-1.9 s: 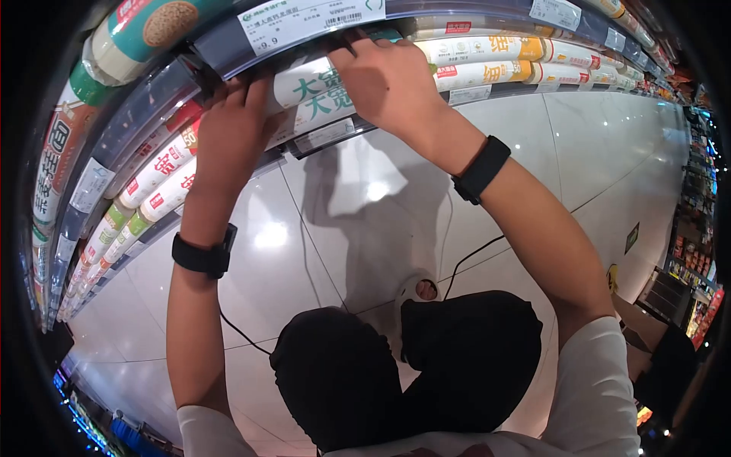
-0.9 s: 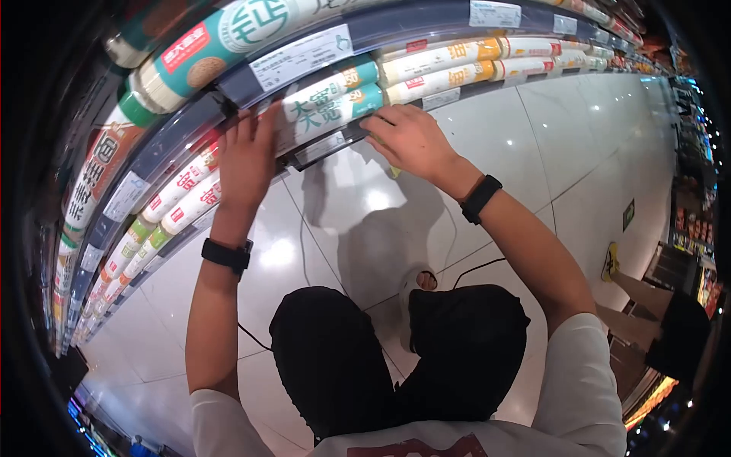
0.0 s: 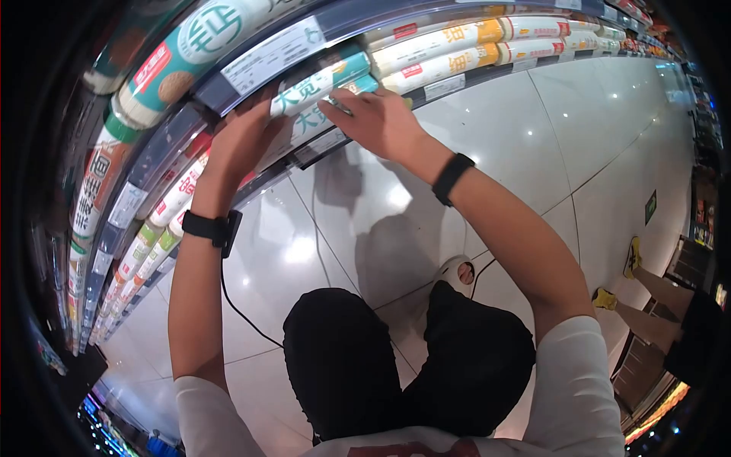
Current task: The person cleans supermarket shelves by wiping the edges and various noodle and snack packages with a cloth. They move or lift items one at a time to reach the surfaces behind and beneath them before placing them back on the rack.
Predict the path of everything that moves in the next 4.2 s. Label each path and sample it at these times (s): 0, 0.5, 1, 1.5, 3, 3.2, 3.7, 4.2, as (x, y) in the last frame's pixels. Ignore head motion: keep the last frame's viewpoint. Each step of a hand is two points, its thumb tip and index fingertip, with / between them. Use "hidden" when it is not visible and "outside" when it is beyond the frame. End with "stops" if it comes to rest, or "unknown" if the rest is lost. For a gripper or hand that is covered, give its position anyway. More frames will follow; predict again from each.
green cleaning cloth: (386, 126) (384, 107) (397, 175) (504, 154) (508, 56) (553, 22) (495, 26) (486, 52)
white and teal noodle pack: (306, 89) (303, 86) (304, 91) (277, 110) stops
left hand: (279, 122)/(279, 95) (276, 128)/(273, 104) (278, 130)/(273, 113) (395, 90)/(398, 53) (396, 34)/(374, 27) (417, 59)/(399, 21) (389, 75)/(381, 32) (396, 88)/(385, 33)
right hand: (350, 121)/(329, 105) (337, 122)/(319, 110) (380, 142)/(380, 136) (501, 99)/(501, 108) (519, 31)/(520, 30) (548, 22)/(556, 17) (498, 44)/(496, 21) (486, 69)/(480, 55)

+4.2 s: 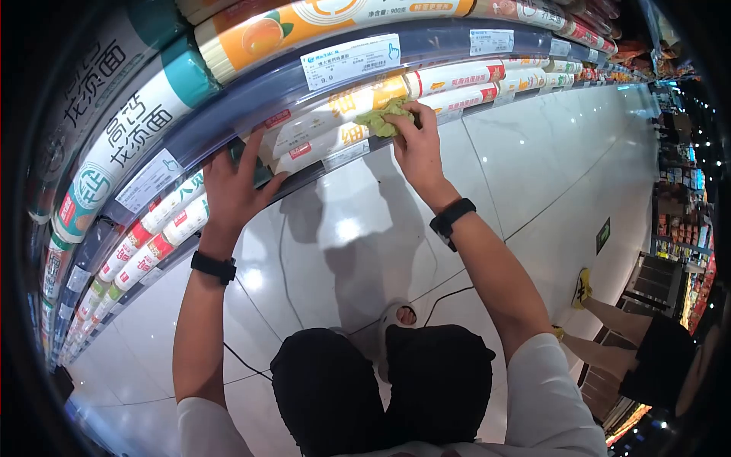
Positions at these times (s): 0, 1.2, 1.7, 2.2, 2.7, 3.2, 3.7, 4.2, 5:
green cleaning cloth: (385, 118) (466, 98) (521, 72) (507, 87) (498, 70) (512, 86) (540, 114) (532, 103) (548, 73)
white noodle pack with orange lettering: hidden hidden hidden hidden hidden hidden (534, 58) (515, 46) (524, 60)
left hand: (281, 173)/(259, 122) (416, 145)/(422, 100) (413, 112)/(434, 81) (431, 89)/(444, 61) (444, 67)/(421, 58) (462, 76)/(462, 53) (524, 63)/(506, 51) (502, 46)/(487, 32) (514, 66)/(507, 48)
right hand: (384, 137)/(377, 123) (467, 114)/(464, 98) (515, 86)/(513, 69) (516, 83)/(511, 77) (507, 58)/(509, 53) (522, 76)/(520, 69) (543, 89)/(540, 92) (535, 80)/(534, 79) (544, 66)/(554, 55)

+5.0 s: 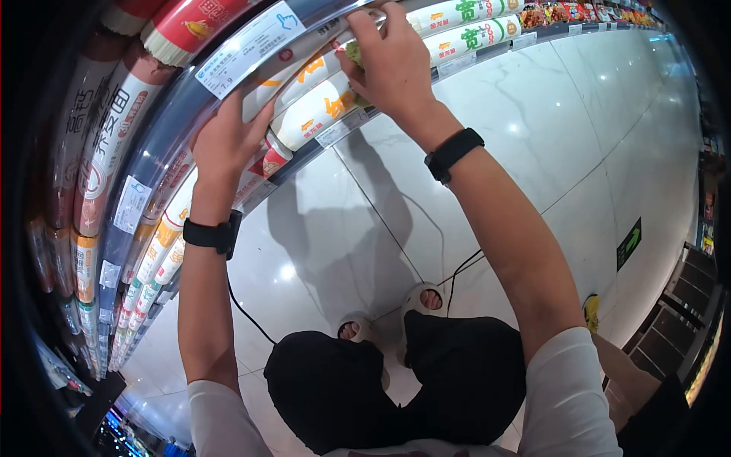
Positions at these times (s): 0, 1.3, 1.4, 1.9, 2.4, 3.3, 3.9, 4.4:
green cleaning cloth: (356, 63) (414, 162) (437, 207) (467, 218) (409, 89) (372, 88) (374, 122) (363, 135)
white noodle pack with orange lettering: (306, 69) (351, 169) (347, 167) (357, 127) (321, 60) (317, 46) (302, 54) hidden
left hand: (272, 105)/(253, 84) (375, 218)/(356, 147) (372, 211)/(358, 150) (330, 131)/(342, 106) (230, 102)/(280, 92) (267, 82)/(256, 69) (283, 81)/(278, 60) (255, 89)/(260, 67)
right hand: (349, 52)/(349, 20) (397, 159)/(369, 122) (408, 170)/(407, 115) (430, 173)/(426, 137) (383, 38)/(390, 12) (355, 25)/(378, 8) (357, 39)/(373, 33) (340, 68)/(347, 40)

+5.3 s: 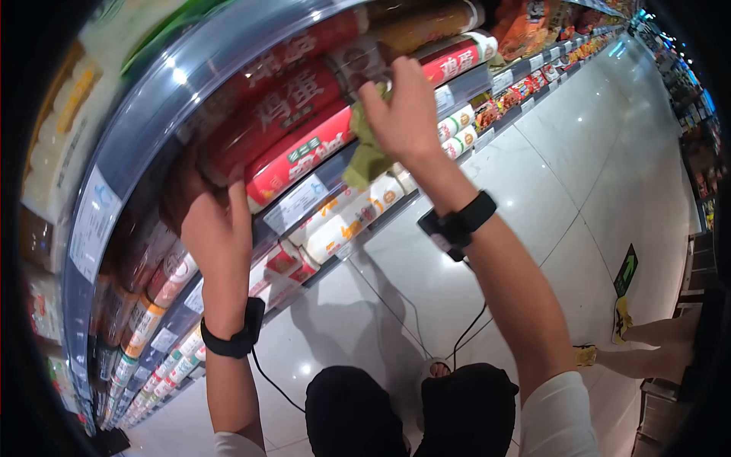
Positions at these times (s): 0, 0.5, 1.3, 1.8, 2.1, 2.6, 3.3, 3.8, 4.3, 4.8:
green cleaning cloth: (368, 149) (439, 177) (496, 90) (503, 71) (511, 76) hidden hidden (558, 86) (551, 67) (557, 62)
left hand: (241, 171)/(208, 142) (244, 176)/(218, 151) (427, 47)/(415, 35) (409, 44)/(405, 23) (406, 42)/(404, 19) (420, 50)/(413, 29) (415, 42)/(412, 35) (538, 41)/(516, 14) (528, 18)/(515, 20) (520, 21)/(506, 20)
right hand: (367, 86)/(383, 59) (419, 109)/(424, 89) (476, 44)/(475, 33) (463, 30)/(456, 19) (463, 28)/(441, 17) (465, 30)/(446, 13) (470, 51)/(464, 49) (555, 44)/(559, 33) (539, 30)/(537, 28) (542, 24)/(543, 30)

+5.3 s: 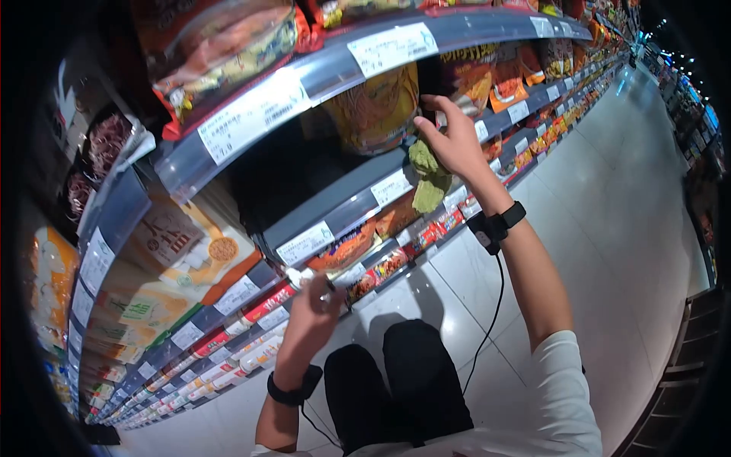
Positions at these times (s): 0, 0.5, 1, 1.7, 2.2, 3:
green cleaning cloth: (428, 177) (417, 167) (435, 171) (431, 179) (447, 145) (390, 102)
yellow noodle bag: (377, 109) (366, 123) (382, 119) (377, 111) (381, 111) (369, 125)
left hand: (342, 289)/(327, 268) (353, 136)/(334, 131) (325, 133)/(319, 132) (294, 145)/(291, 129) (335, 125)/(323, 131) (354, 135)/(347, 133)
right hand: (419, 120)/(427, 100) (396, 105)/(405, 110) (425, 107)/(428, 122) (431, 119)/(429, 121) (475, 103)/(468, 106) (407, 120)/(402, 91)

